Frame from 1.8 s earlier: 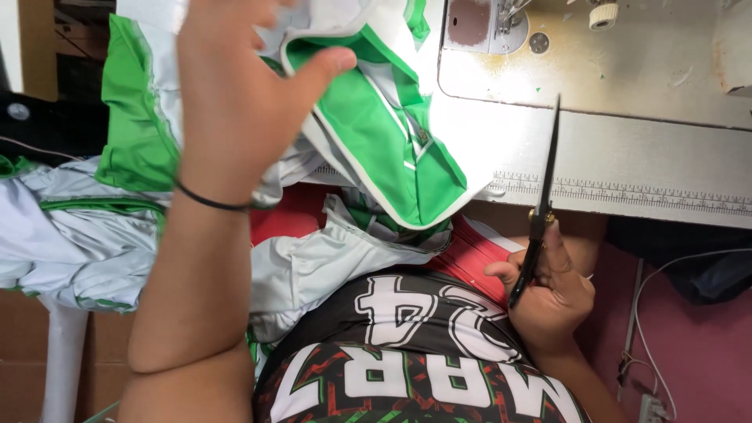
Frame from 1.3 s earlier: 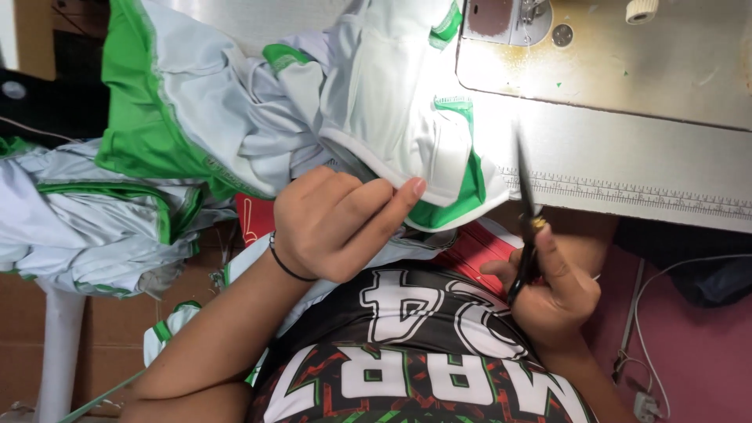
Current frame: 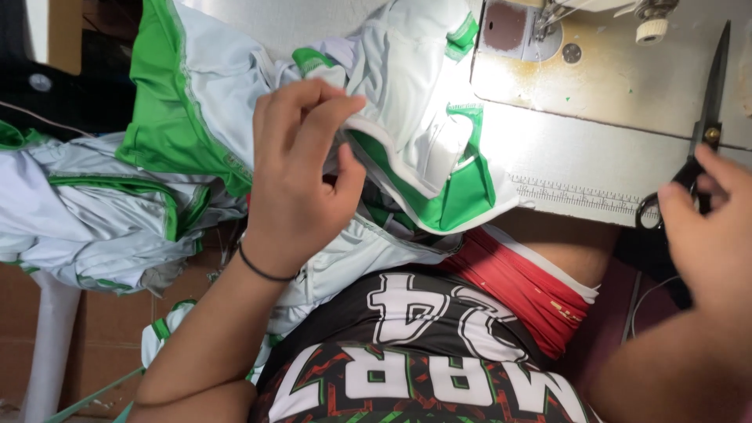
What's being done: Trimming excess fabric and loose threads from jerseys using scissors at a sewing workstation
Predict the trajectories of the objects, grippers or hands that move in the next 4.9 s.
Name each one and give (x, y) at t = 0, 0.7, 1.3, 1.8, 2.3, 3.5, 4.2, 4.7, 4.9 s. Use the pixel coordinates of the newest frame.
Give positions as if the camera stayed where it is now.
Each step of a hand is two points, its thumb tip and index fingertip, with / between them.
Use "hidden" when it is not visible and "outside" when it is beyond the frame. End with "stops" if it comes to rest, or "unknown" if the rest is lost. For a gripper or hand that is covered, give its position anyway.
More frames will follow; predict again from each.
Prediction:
white and green jersey: (364, 106) (375, 113) (371, 123) (360, 145) (369, 159) (361, 149) (397, 207) (436, 208) (448, 211)
left hand: (341, 142)/(358, 111) (354, 134)/(393, 85) (460, 210)/(487, 199) (476, 248)/(460, 256) (463, 279)/(451, 268) (457, 230)/(442, 207) (393, 173)/(412, 126) (405, 253)/(442, 267) (455, 271)/(471, 273)
right hand: (660, 185)/(685, 147) (709, 162)/(694, 180) (550, 194)/(531, 179) (491, 227)/(493, 235) (482, 232)/(522, 226) (465, 217)/(499, 218) (497, 252)/(515, 247) (547, 288)/(492, 305) (563, 323)/(523, 306)

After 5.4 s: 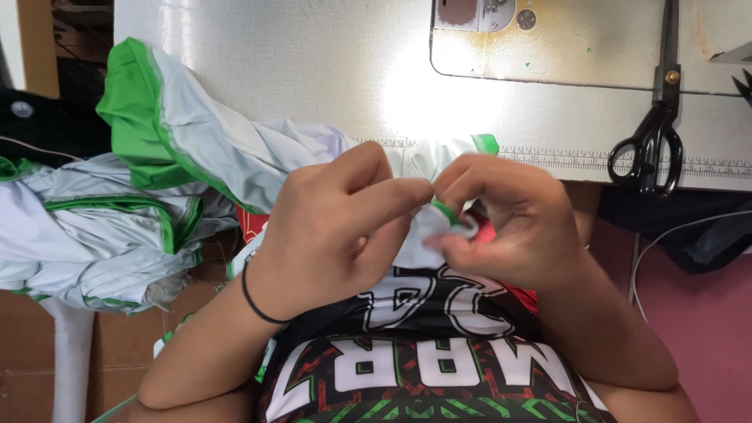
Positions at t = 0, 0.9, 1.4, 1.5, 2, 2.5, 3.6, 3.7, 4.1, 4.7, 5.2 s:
black tailor scissors: (669, 79) (669, 79) (669, 79) (669, 79) (669, 79) (669, 79) (647, 105) (631, 141) (516, 240) (492, 229) (472, 217)
white and green jersey: (300, 159) (348, 179) (343, 201) (338, 192) (405, 228) (399, 242) (372, 230) (369, 228) (384, 235) (392, 246) (422, 230)
left hand: (399, 197)/(430, 198) (437, 231)/(409, 230) (457, 252)/(435, 261) (455, 237)/(427, 245) (430, 226)/(406, 225) (410, 209)/(396, 226) (376, 174)/(401, 174) (370, 170)/(398, 169) (389, 174)/(401, 206) (414, 198)/(433, 206) (422, 203)/(432, 222)
right hand: (432, 239)/(452, 224) (462, 180)/(501, 180) (495, 179)/(524, 185) (498, 155)/(506, 167) (438, 192)/(454, 191) (474, 193)/(459, 190) (636, 120)/(655, 103) (613, 156)/(639, 130) (518, 265)/(496, 209) (498, 249)/(485, 193) (478, 233)/(475, 188)

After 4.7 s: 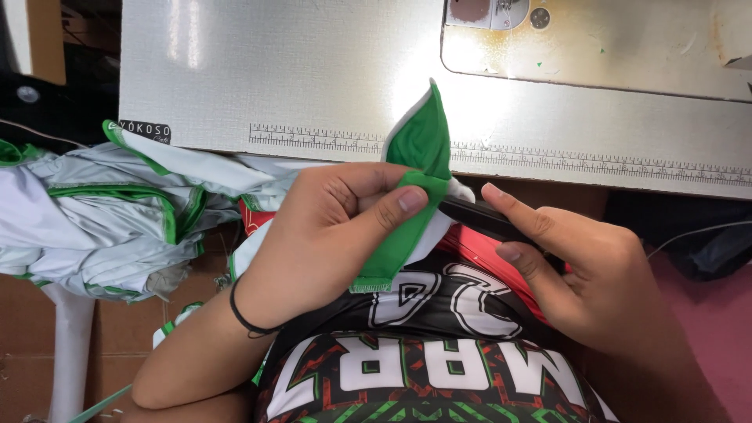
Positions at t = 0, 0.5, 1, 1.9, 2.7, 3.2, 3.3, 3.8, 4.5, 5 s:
black tailor scissors: (499, 227) (479, 214) (474, 210) (469, 213) (469, 224) (470, 215) (469, 219) (563, 211) (692, 92) (660, 84)
white and green jersey: (397, 241) (428, 226) (428, 222) (417, 220) (380, 196) (386, 193) (385, 189) (444, 202) (281, 217) (337, 225)
left hand: (421, 192)/(440, 202) (429, 198)/(438, 218) (420, 205)/(441, 178) (416, 191)/(441, 179) (421, 220)/(444, 179) (416, 213)/(433, 175) (418, 216)/(439, 181) (437, 237)/(439, 202) (176, 162)/(198, 118) (347, 174)/(343, 115)
right hand: (504, 248)/(492, 190) (484, 231)/(482, 185) (481, 218)/(484, 183) (464, 226)/(472, 178) (463, 234)/(477, 188) (468, 219)/(479, 178) (470, 221)/(481, 179) (534, 214)/(558, 166) (660, 90)/(679, 92) (624, 79)/(647, 68)

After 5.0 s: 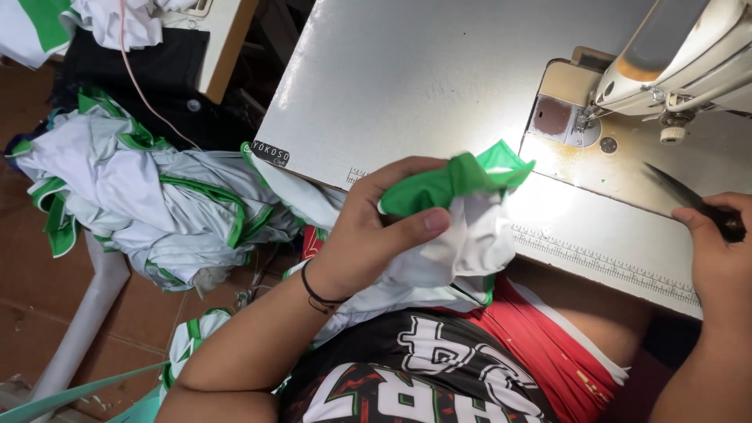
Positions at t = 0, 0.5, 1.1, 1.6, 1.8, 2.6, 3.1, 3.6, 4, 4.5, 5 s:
black tailor scissors: (719, 219) (744, 215) (744, 215) (744, 215) (744, 215) (744, 215) (744, 215) (705, 219) (552, 274) (550, 264) (550, 259)
white and green jersey: (423, 258) (454, 274) (437, 265) (480, 261) (482, 255) (461, 263) (481, 285) (438, 250) (435, 251) (471, 269) (484, 268)
left hand: (447, 219)/(450, 174) (473, 247)/(470, 245) (467, 211)/(461, 217) (479, 234)/(506, 205) (483, 224)/(508, 199) (480, 220)/(462, 186) (515, 258)/(493, 253) (458, 162)/(452, 176) (476, 168)/(470, 188) (501, 217)/(491, 204) (503, 223)/(493, 207)
right hand: (682, 207)/(706, 203) (636, 216)/(632, 204) (504, 244)/(515, 250) (518, 255)/(508, 270) (504, 265)/(499, 268) (471, 300)/(512, 322) (562, 284)/(563, 298) (694, 229)/(696, 216) (502, 298)/(507, 250) (502, 279)/(512, 247) (504, 276)/(509, 261)

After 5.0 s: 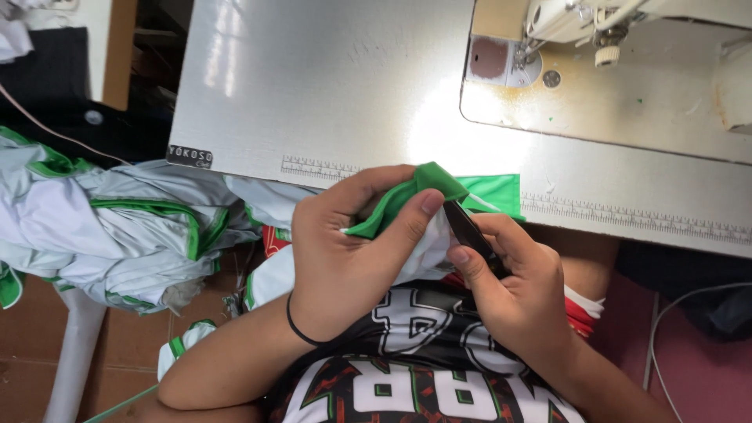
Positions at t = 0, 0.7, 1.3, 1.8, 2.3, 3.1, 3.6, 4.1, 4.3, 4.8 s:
black tailor scissors: (476, 239) (457, 256) (470, 242) (460, 257) (468, 255) (451, 257) (437, 273) (435, 261) (429, 265) (429, 277)
white and green jersey: (423, 253) (423, 239) (428, 249) (419, 257) (423, 260) (408, 266) (394, 273) (374, 283) (371, 286) (386, 279)
left hand: (435, 201)/(423, 184) (441, 213)/(443, 214) (445, 210)/(432, 209) (427, 221)/(432, 229) (448, 218)/(441, 216) (433, 223)/(428, 238) (417, 229)/(416, 248) (407, 224)/(382, 250) (402, 225)/(342, 264) (409, 231)/(349, 266)
right hand: (455, 250)/(459, 232) (442, 257)/(461, 240) (456, 251)/(466, 229) (441, 260)/(450, 233) (454, 245)/(460, 235) (440, 256)/(461, 246) (429, 260)/(444, 257) (434, 251)/(458, 249) (430, 256)/(455, 255) (426, 263)/(453, 268)

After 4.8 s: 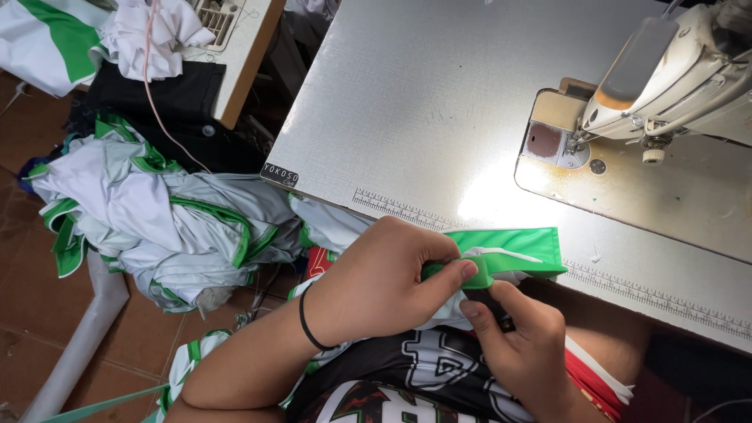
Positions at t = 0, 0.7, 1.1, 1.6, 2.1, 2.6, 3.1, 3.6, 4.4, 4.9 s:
black tailor scissors: (492, 307) (517, 291) (510, 293) (633, 260) (687, 229) (697, 233) (696, 231) (727, 247) stops
white and green jersey: (447, 305) (461, 304) (470, 289) (383, 287) (380, 315) (401, 316) (397, 312) (390, 318) (452, 273) (453, 284)
left hand: (473, 268)/(415, 288) (499, 264)/(424, 271) (496, 251)/(432, 268) (388, 217)/(334, 247) (420, 264)/(355, 282) (440, 264)/(377, 285) (431, 252)/(378, 272) (453, 241)/(445, 283) (476, 223)/(480, 211) (452, 265)/(460, 257)
right hand: (470, 306)/(494, 316) (487, 287)/(498, 301) (477, 300)/(493, 302) (631, 264)/(618, 238) (681, 233)/(683, 209) (680, 233)/(688, 208) (682, 233)/(689, 212) (487, 329)/(465, 306) (570, 188)/(570, 202) (563, 206)/(554, 247)

